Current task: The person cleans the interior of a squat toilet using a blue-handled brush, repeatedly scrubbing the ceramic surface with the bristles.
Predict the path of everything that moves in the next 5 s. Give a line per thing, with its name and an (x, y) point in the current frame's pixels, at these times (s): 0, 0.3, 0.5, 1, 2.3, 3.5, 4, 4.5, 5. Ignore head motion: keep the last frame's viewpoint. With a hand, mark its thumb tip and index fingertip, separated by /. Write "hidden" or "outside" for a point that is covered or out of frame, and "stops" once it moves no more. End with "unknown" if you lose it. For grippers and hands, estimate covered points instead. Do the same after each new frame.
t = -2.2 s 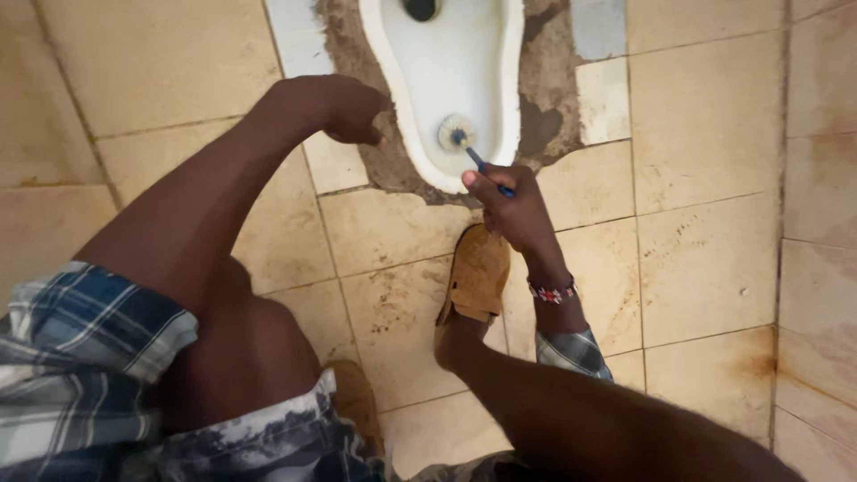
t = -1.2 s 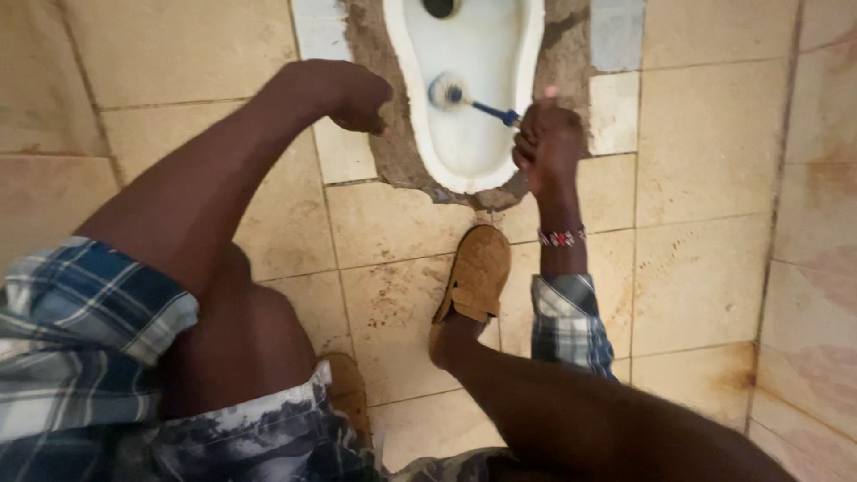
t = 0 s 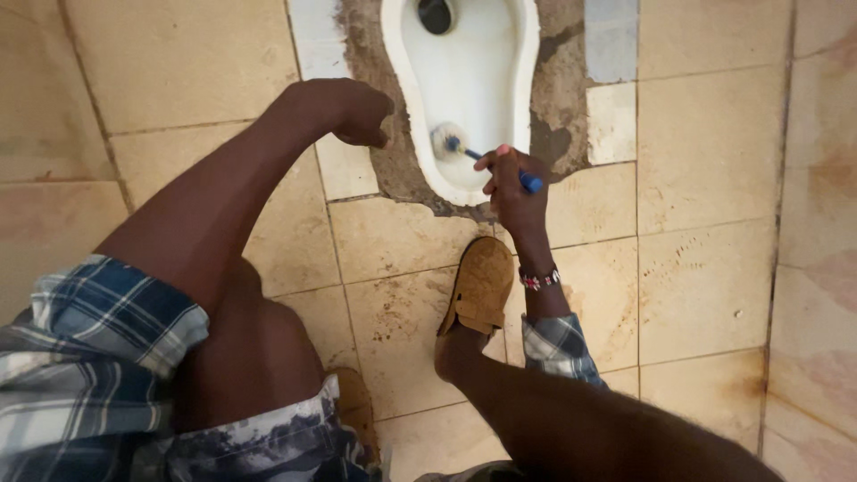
blue-handled toilet brush: (482, 159) (467, 136) (474, 115) (483, 133) (481, 133) (487, 138) (487, 117) (485, 144) (490, 144)
right hand: (504, 147)/(483, 172) (468, 147)/(461, 170) (477, 126)/(469, 146) (495, 129)/(485, 157) (478, 143)/(485, 167) (487, 137)/(500, 162) (476, 119)/(486, 148) (477, 163)/(491, 188) (476, 149)/(493, 177)

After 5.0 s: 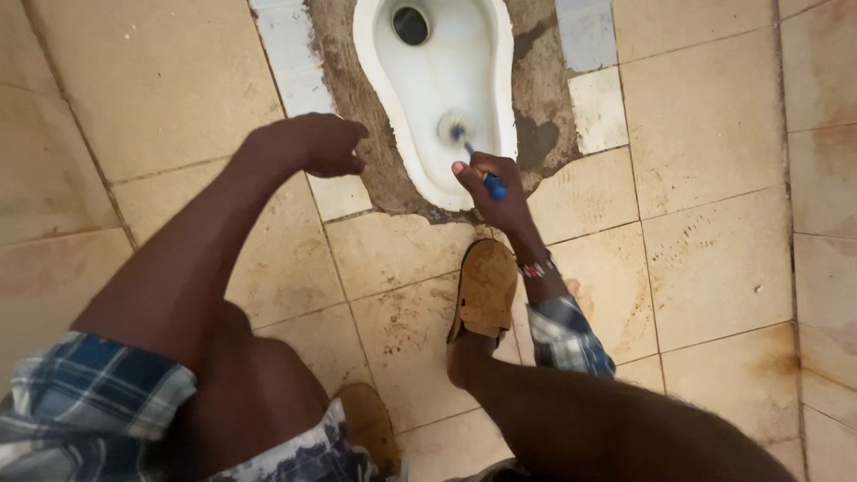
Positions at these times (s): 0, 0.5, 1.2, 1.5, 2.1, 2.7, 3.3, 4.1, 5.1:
blue-handled toilet brush: (473, 154) (469, 145) (460, 128) (473, 130) (456, 136) (462, 133) (460, 140) (496, 131) (454, 102)
right hand: (459, 159)/(479, 186) (445, 167)/(466, 190) (443, 133)/(470, 162) (465, 135)/(481, 165) (442, 150)/(460, 174) (456, 122)/(480, 153) (449, 146)/(465, 171) (533, 129)/(511, 141) (508, 87)/(495, 103)

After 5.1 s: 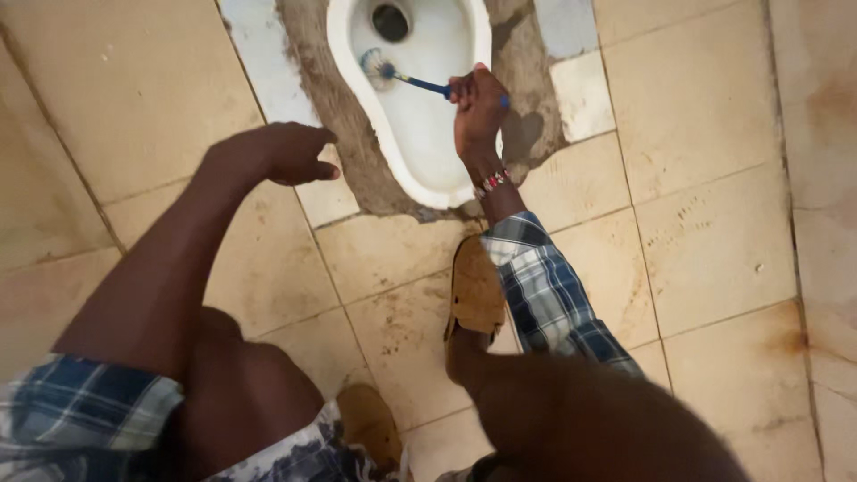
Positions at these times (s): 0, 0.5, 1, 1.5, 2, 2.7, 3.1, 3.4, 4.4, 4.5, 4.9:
blue-handled toilet brush: (431, 87) (449, 86) (397, 65) (401, 60) (426, 105) (439, 140) (448, 161) (435, 157) (442, 126) (446, 129) (429, 151)
right hand: (484, 66)/(472, 84) (482, 35)/(480, 63) (404, 60)/(399, 76) (432, 39)/(423, 49) (448, 99)/(446, 128) (444, 139)/(448, 160) (455, 145)/(452, 164) (471, 148)/(460, 169) (441, 141)/(441, 162) (452, 131)/(450, 156) (439, 158)/(437, 185)

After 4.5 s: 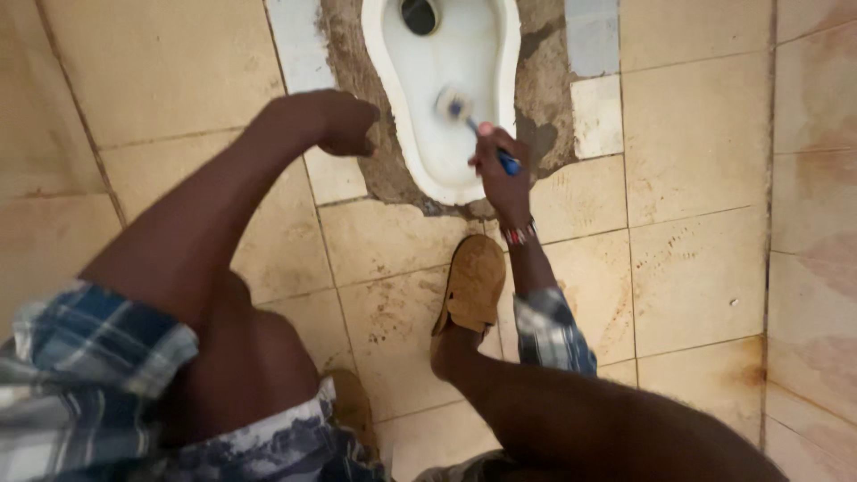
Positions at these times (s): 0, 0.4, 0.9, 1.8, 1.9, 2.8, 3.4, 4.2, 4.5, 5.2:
blue-handled toilet brush: (477, 131) (461, 149) (460, 135) (448, 147) (459, 137) (466, 129) (460, 98) (459, 71) (459, 66) (450, 49)
left hand: (370, 152)/(366, 123) (370, 153)/(372, 116) (371, 159)/(368, 124) (392, 138)/(392, 100) (382, 145)/(382, 115) (364, 154)/(357, 129) (366, 154)/(364, 117) (372, 146)/(371, 104) (368, 132)/(362, 88) (378, 145)/(376, 102)
right hand: (483, 134)/(476, 158) (470, 157)/(462, 183) (460, 145)/(454, 164) (412, 174)/(436, 190) (427, 158)/(447, 174) (431, 145)/(453, 161) (444, 124)/(454, 145) (466, 78)/(470, 99) (453, 86)/(460, 100) (432, 76)/(448, 91)

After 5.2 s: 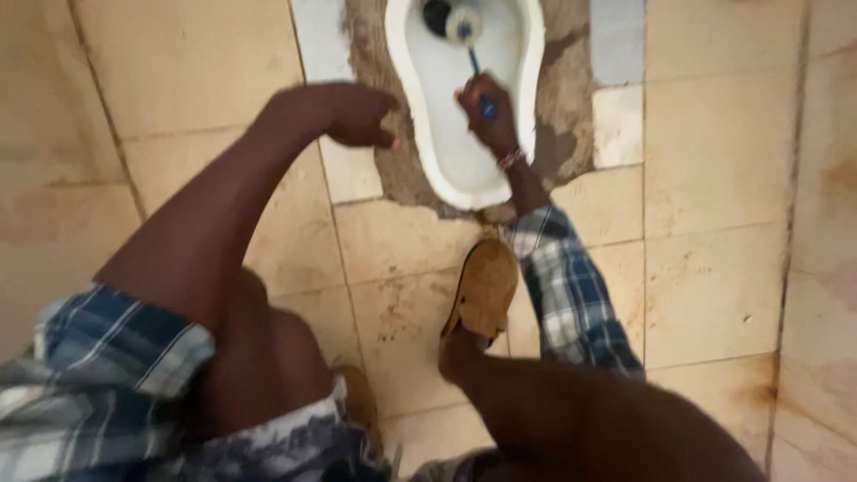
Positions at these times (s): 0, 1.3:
blue-handled toilet brush: (474, 63) (472, 127)
right hand: (455, 89)/(470, 104) (456, 148)/(480, 169)

